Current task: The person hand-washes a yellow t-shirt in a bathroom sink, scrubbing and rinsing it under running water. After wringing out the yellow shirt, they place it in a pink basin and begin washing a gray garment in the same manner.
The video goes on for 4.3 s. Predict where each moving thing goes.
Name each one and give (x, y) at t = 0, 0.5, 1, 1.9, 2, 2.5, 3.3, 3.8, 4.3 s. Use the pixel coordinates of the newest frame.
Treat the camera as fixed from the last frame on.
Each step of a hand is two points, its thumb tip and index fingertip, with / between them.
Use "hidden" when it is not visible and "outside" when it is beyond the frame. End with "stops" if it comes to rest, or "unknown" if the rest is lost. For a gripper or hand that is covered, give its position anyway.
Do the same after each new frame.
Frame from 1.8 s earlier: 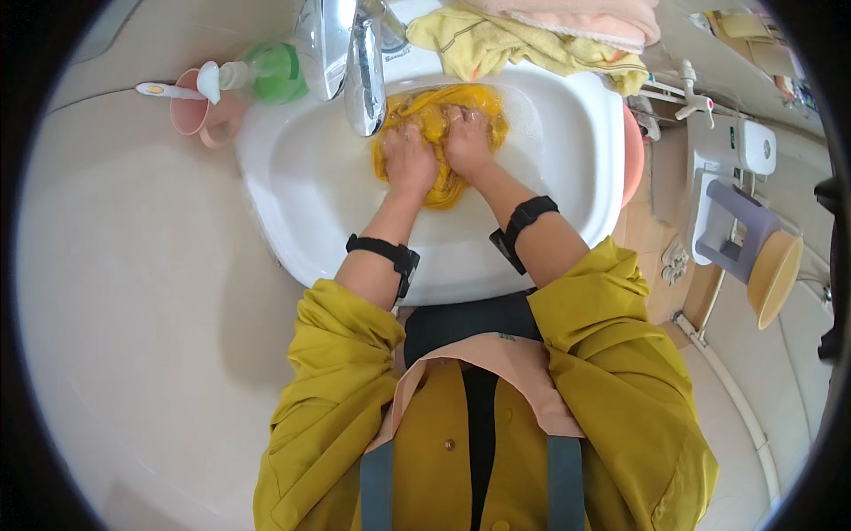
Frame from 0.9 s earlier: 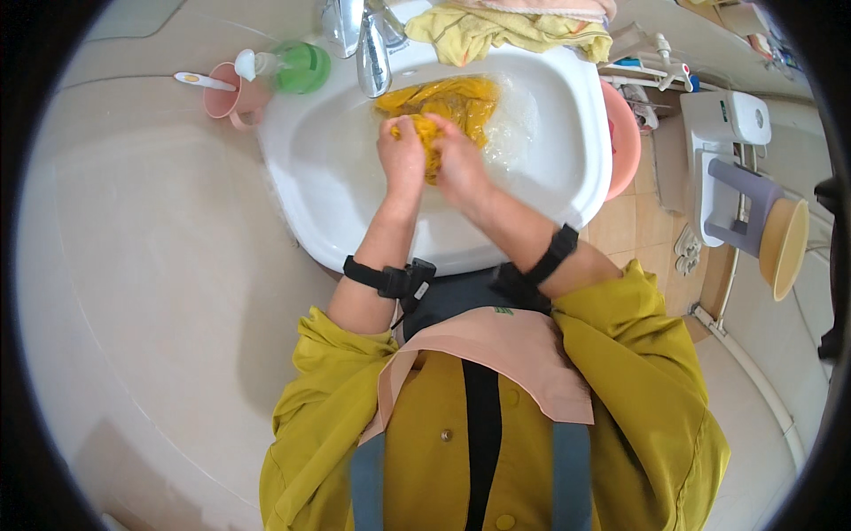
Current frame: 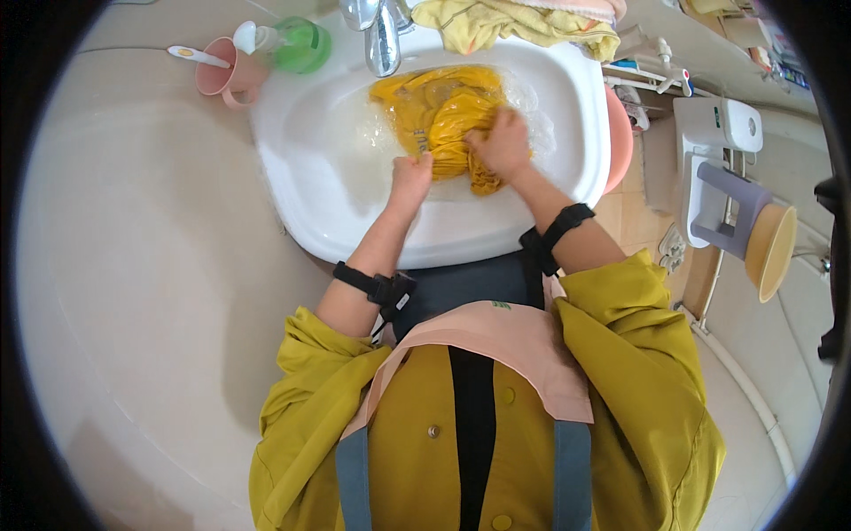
yellow t-shirt with blue lettering: (443, 119) (436, 112) (425, 130) (421, 116) (419, 116) (383, 126) (407, 119) (399, 122) (410, 127)
left hand: (431, 157)/(426, 165) (404, 121)/(435, 129) (366, 124)/(364, 120) (431, 152)/(418, 123) (426, 148)/(410, 119) (379, 130)/(395, 123) (430, 157)/(420, 127) (385, 141)/(392, 150) (392, 136)/(408, 135)
right hand: (486, 135)/(502, 114) (427, 166)/(417, 144) (483, 157)/(474, 128) (464, 126)/(465, 106) (460, 121)/(472, 104) (380, 170)/(381, 160) (460, 132)/(466, 115) (428, 145)/(424, 143) (435, 128)/(443, 134)

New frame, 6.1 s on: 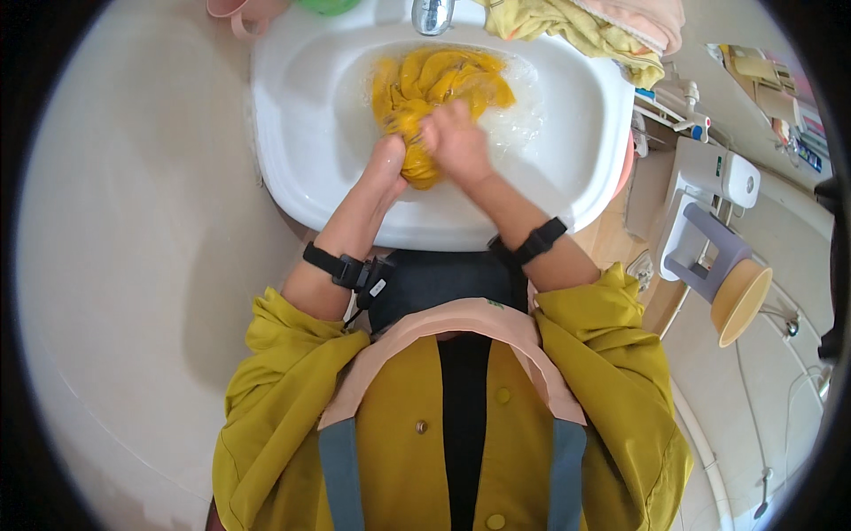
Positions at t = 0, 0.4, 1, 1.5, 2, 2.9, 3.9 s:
yellow t-shirt with blue lettering: (428, 102) (435, 115) (431, 106) (442, 116) (447, 97) (440, 112) (443, 101)
left hand: (401, 115)/(421, 120) (400, 131)/(384, 133) (413, 106)/(433, 110) (402, 113)/(392, 117) (388, 88)/(418, 100) (382, 90)/(421, 95) (422, 95)/(457, 104)
right hand: (430, 122)/(438, 124) (460, 129)/(474, 108) (432, 100)/(445, 99) (497, 96)/(510, 93) (428, 117)/(439, 99) (469, 72)/(451, 71) (445, 153)/(436, 132)

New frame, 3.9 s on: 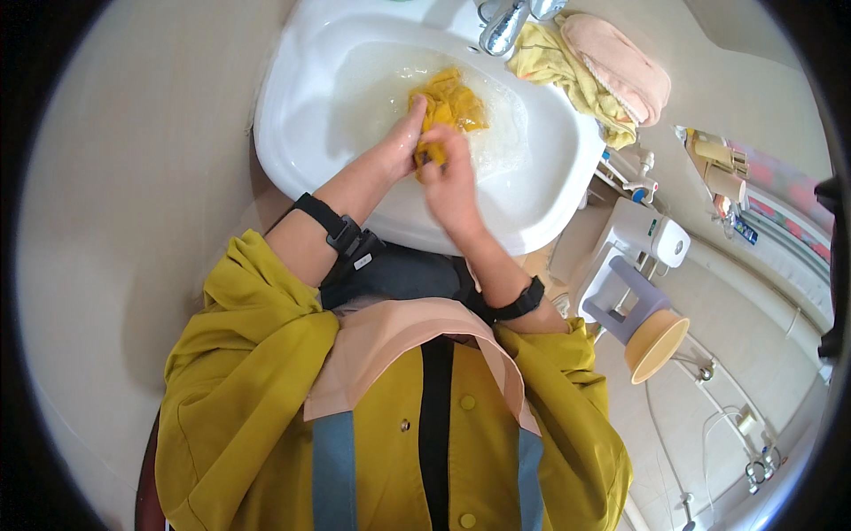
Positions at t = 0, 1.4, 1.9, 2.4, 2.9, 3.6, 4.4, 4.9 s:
yellow t-shirt with blue lettering: (447, 110) (432, 121) (431, 123) (435, 103) (432, 111) (420, 135) (413, 130) (428, 129)
left hand: (428, 100)/(452, 117) (401, 103)/(371, 100) (417, 79)/(404, 72) (418, 100)/(402, 100) (424, 110)/(409, 109) (399, 93)/(380, 81) (398, 98)/(383, 104) (392, 125)/(369, 111)
right hand: (438, 155)/(436, 135) (483, 120)/(481, 131) (453, 122)/(431, 118) (429, 98)/(420, 93) (452, 96)/(426, 90) (464, 109)/(477, 106) (435, 118)/(450, 111) (485, 143)/(497, 138)

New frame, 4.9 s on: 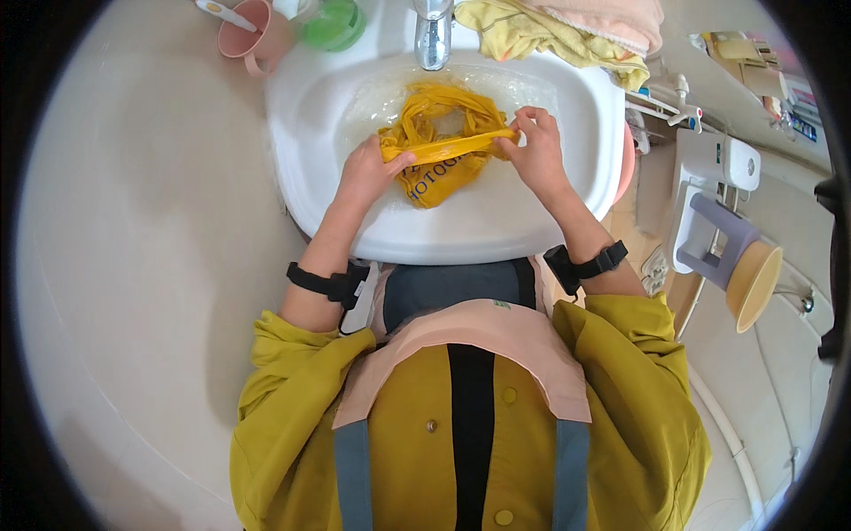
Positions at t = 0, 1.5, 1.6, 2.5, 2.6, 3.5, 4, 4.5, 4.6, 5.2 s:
yellow t-shirt with blue lettering: (444, 145) (441, 114) (443, 115) (446, 122) (466, 98) (431, 119) (469, 150) (440, 145) (432, 146) (408, 132)
left hand: (409, 154)/(386, 147) (427, 145)/(420, 110) (436, 157)/(436, 120) (402, 120)/(404, 88) (409, 132)/(378, 80) (437, 124)/(424, 96) (453, 162)/(445, 143) (393, 165)/(384, 146) (407, 171)/(396, 158) (414, 124)/(438, 124)
right hand: (504, 138)/(513, 128) (487, 138)/(470, 111) (478, 146)/(459, 121) (472, 99)/(463, 75) (538, 50)/(500, 7) (497, 127)/(482, 137) (487, 116)/(476, 119) (494, 108)/(514, 91) (469, 118)/(484, 93) (422, 156)/(428, 139)

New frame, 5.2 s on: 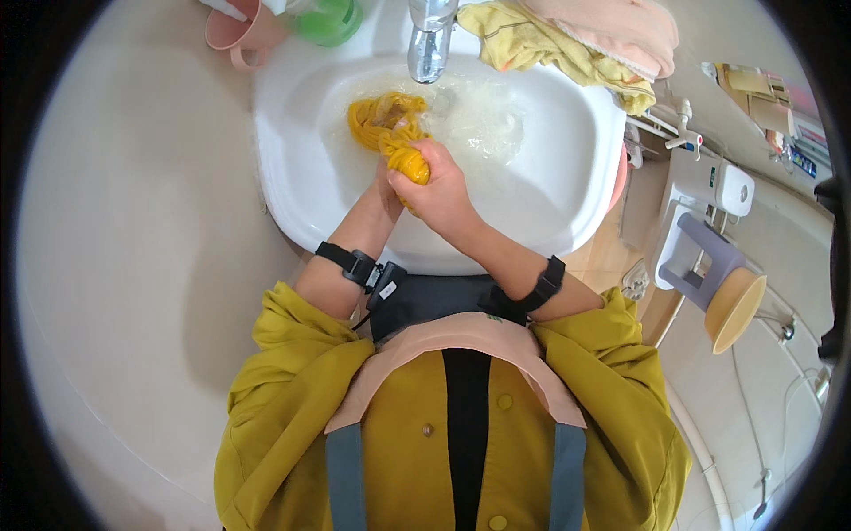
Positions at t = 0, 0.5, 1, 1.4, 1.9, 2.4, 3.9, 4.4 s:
yellow t-shirt with blue lettering: (396, 135) (406, 122) (393, 122) (425, 135) (412, 131) (419, 133) (406, 138) (405, 146)
left hand: (404, 126)/(428, 128) (381, 131)/(383, 135) (386, 105)/(419, 112) (401, 125)/(411, 122) (398, 140)/(403, 154) (423, 137)/(431, 131) (411, 125)/(425, 123) (410, 146)/(399, 141)
right hand: (408, 163)/(416, 145) (462, 133)/(472, 112) (396, 167)/(405, 141) (463, 115)/(477, 108) (456, 130)/(461, 122) (436, 139)/(445, 131) (435, 144)/(451, 129) (455, 143)/(461, 117)

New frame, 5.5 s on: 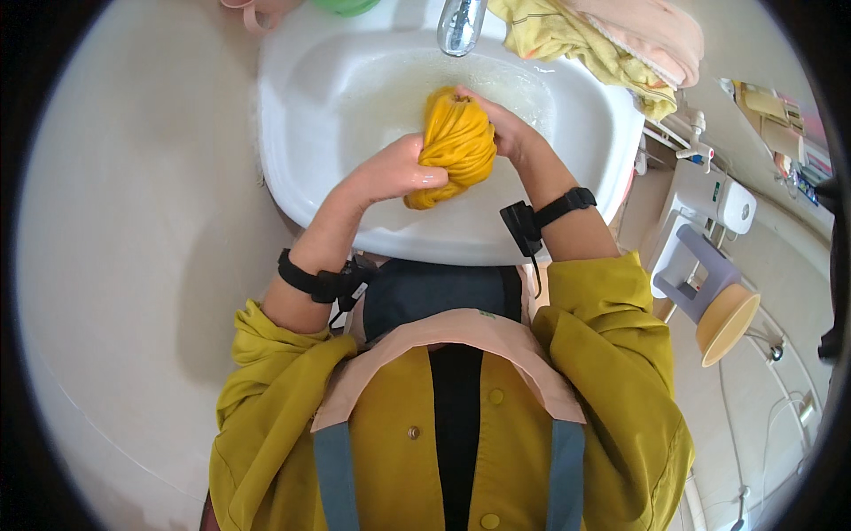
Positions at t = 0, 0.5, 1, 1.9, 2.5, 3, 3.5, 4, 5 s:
yellow t-shirt with blue lettering: (455, 143) (437, 120) (429, 128) (502, 119) (485, 98) (532, 103) (607, 123) (459, 129) (456, 168)
left hand: (446, 176)/(461, 154) (413, 129)/(378, 101) (409, 97)/(431, 106) (392, 114)/(391, 109) (407, 129)/(401, 117) (437, 160)/(403, 86) (507, 160)/(492, 108) (468, 130)/(449, 90) (367, 116)/(439, 104)
right hand: (460, 90)/(448, 102) (493, 104)/(514, 86) (421, 118)/(430, 101) (566, 70)/(546, 55) (522, 117)/(536, 107) (600, 115)/(553, 87) (778, 455)/(782, 406) (542, 142)/(539, 133) (478, 136)/(428, 136)

